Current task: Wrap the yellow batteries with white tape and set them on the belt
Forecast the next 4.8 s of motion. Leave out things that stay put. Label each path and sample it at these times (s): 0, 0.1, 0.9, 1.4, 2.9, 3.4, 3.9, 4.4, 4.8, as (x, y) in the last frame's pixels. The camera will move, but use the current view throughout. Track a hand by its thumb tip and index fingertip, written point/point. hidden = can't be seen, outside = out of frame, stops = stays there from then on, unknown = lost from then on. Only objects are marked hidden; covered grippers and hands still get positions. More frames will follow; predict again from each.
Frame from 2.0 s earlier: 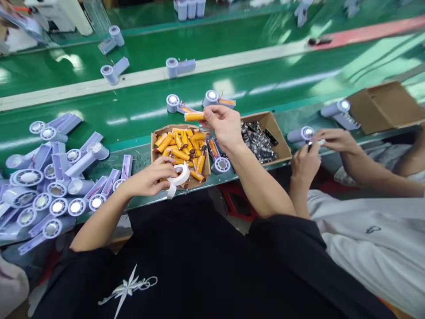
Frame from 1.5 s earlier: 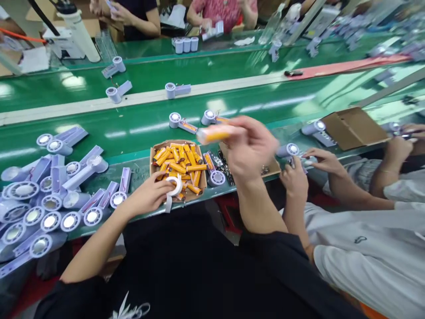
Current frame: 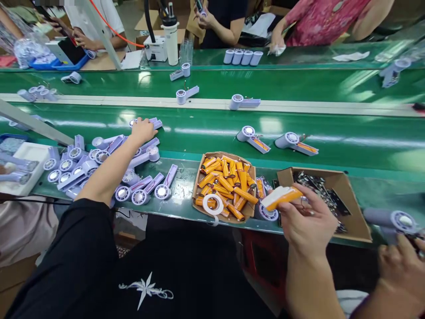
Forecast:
white tape roll: (212, 205) (212, 205) (212, 205) (212, 205) (218, 231) (219, 217) (224, 214) (221, 202) (221, 202)
yellow battery: (284, 198) (280, 198) (203, 138) (271, 156) stops
lavender handheld fan casing: (146, 124) (154, 126) (196, 135) (233, 137) stops
yellow battery: hidden hidden hidden hidden (280, 259) (265, 235) (295, 235) (306, 190) (239, 132)
lavender handheld fan casing: (156, 125) (156, 125) (156, 125) (156, 125) (156, 125) (156, 125) (156, 125) (156, 125) (185, 132)
right hand: (273, 200)/(290, 187) (271, 199)/(287, 187) (203, 143)/(201, 136) (229, 183)/(230, 189) (235, 225)/(231, 214) (228, 230)/(232, 225) (251, 201)/(244, 190) (279, 189)/(304, 171) (231, 143)/(238, 130)

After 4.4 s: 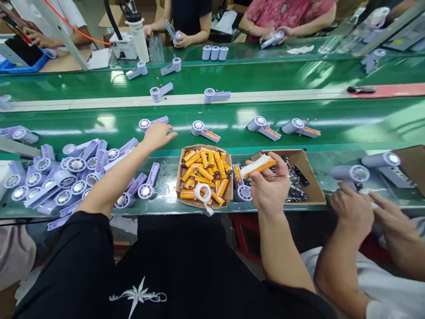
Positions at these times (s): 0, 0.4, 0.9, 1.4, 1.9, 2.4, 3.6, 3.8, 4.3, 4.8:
white tape roll: (203, 192) (203, 192) (203, 192) (203, 192) (173, 178) (166, 194) (170, 195) (171, 195) (170, 193) (162, 195)
yellow battery: (259, 166) (202, 123) (169, 130) (190, 139) stops
lavender handheld fan casing: (152, 124) (161, 130) (163, 128) (181, 135) stops
left hand: (176, 138)/(174, 136) (158, 136)/(161, 135) (167, 127)/(167, 128) (194, 164)/(196, 158) (169, 186)/(176, 187) (161, 199)/(169, 199) (160, 202)/(172, 202) (161, 202)/(173, 202) (161, 201)/(174, 200) (154, 203)/(167, 202)
right hand: (247, 171)/(265, 152) (203, 135)/(208, 123) (170, 137)/(170, 132) (202, 172)/(205, 174) (196, 239)/(199, 239) (180, 220)/(181, 199) (190, 196)/(202, 198) (193, 197)/(199, 196) (183, 197)/(183, 191) (184, 190)/(182, 185)

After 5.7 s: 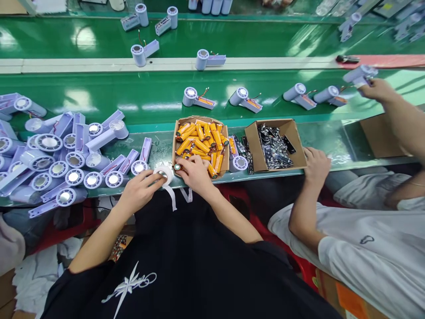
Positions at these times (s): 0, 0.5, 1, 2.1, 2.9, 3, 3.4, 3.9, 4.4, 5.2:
white tape roll: (164, 173) (178, 180) (201, 185) (207, 164) stops
yellow battery: (181, 166) (193, 174) (240, 139) hidden hidden hidden (181, 106) (187, 106) (193, 106) (215, 100)
lavender handheld fan casing: hidden hidden hidden (166, 103) (169, 105) (169, 103) (174, 103) (180, 103) (186, 104) (206, 96)
left hand: (154, 182)/(166, 181) (168, 184)/(173, 188) (198, 185)/(204, 182) (161, 114)/(163, 113) (171, 101)/(173, 102) (171, 100)/(173, 102) (174, 100)/(175, 101) (178, 99)/(180, 100) (183, 100)/(185, 101) (201, 173)/(203, 171)
right hand: (176, 169)/(176, 164) (192, 177)/(177, 167) (239, 143)/(246, 126) unknown

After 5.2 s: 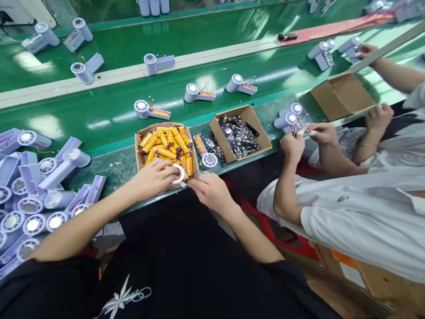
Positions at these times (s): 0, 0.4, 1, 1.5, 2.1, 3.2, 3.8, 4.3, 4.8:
white tape roll: (176, 174) (133, 188) (146, 202) (156, 200) (168, 170) (168, 170) (168, 170) (168, 170) (141, 180)
yellow battery: hidden hidden (162, 193) (157, 189) (201, 154) hidden hidden (138, 116) (138, 116)
lavender handheld fan casing: hidden hidden hidden outside (21, 136) (114, 121) (122, 122) (127, 116) (127, 116)
left hand: (173, 183)/(175, 179) (127, 197)/(139, 195) (135, 208)/(148, 207) (146, 212)/(153, 214) (63, 137)/(57, 137) (122, 117)/(125, 117) (130, 116)/(133, 118) (157, 145)/(158, 144) (130, 187)/(144, 186)
right hand: (188, 187)/(189, 187) (172, 219)/(171, 211) (150, 198)/(155, 186) (153, 198)/(152, 187) (200, 157)/(212, 145) (126, 128)/(129, 125) (135, 126)/(136, 128) (159, 147)/(163, 148) (167, 201)/(168, 194)

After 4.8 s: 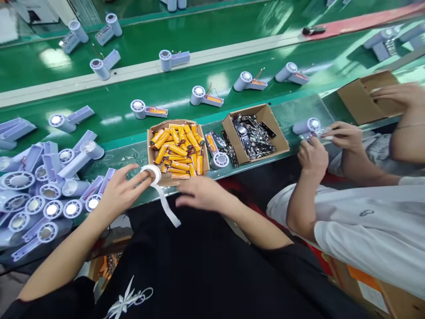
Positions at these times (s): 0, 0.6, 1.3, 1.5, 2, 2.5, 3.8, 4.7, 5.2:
white tape roll: (151, 175) (158, 185) (177, 184) (165, 163) (161, 178) stops
yellow battery: hidden (169, 172) (188, 140) (208, 128) (201, 143) (196, 150) (181, 176) (119, 102) (126, 104)
lavender handheld fan casing: (69, 120) (69, 120) (69, 120) (69, 120) (69, 120) (69, 120) (69, 120) (115, 111) (119, 110)
left hand: (139, 181)/(153, 181) (145, 192)/(161, 190) (168, 189)/(179, 188) (156, 166)/(159, 163) (139, 142)/(139, 146) (187, 166)/(184, 162) (163, 157)/(166, 151) (122, 114)/(123, 116) (128, 108)/(130, 108)
right hand: (175, 197)/(176, 191) (172, 175)/(170, 164) (192, 145)/(195, 138) (214, 126)/(220, 108) (206, 144)/(207, 128) (199, 157)/(198, 141) (185, 183)/(178, 167) (127, 111)/(123, 105) (132, 116)/(133, 116)

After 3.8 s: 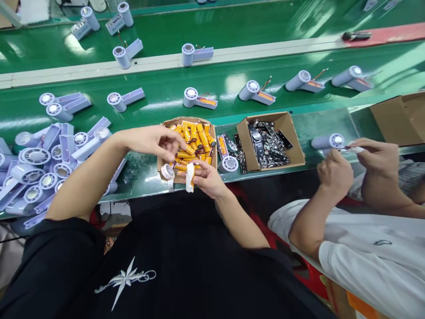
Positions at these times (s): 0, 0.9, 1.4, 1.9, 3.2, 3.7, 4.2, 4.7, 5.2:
white tape roll: (167, 172) (167, 172) (167, 172) (168, 173) (153, 185) (164, 189) (165, 180) (156, 193) (160, 177)
yellow battery: (191, 175) (137, 92) (145, 95) (159, 100) stops
lavender handheld fan casing: (124, 99) (128, 98) (134, 100) (149, 99) stops
yellow battery: hidden hidden hidden hidden (194, 165) (183, 172) (183, 156) hidden hidden
left hand: (174, 152)/(177, 147) (138, 105)/(138, 106) (143, 99)/(145, 99) (170, 161)/(168, 154) (145, 178)/(149, 190) (159, 181)/(158, 196) (162, 179)/(160, 189) (150, 187)/(150, 201) (156, 169)/(155, 184)
right hand: (192, 181)/(187, 164) (143, 102)/(140, 95) (147, 108)/(147, 108) (174, 176)/(179, 174) (186, 169)/(192, 167) (183, 179)/(190, 169) (173, 147)/(169, 144) (172, 162)/(173, 156) (183, 152)/(180, 144)

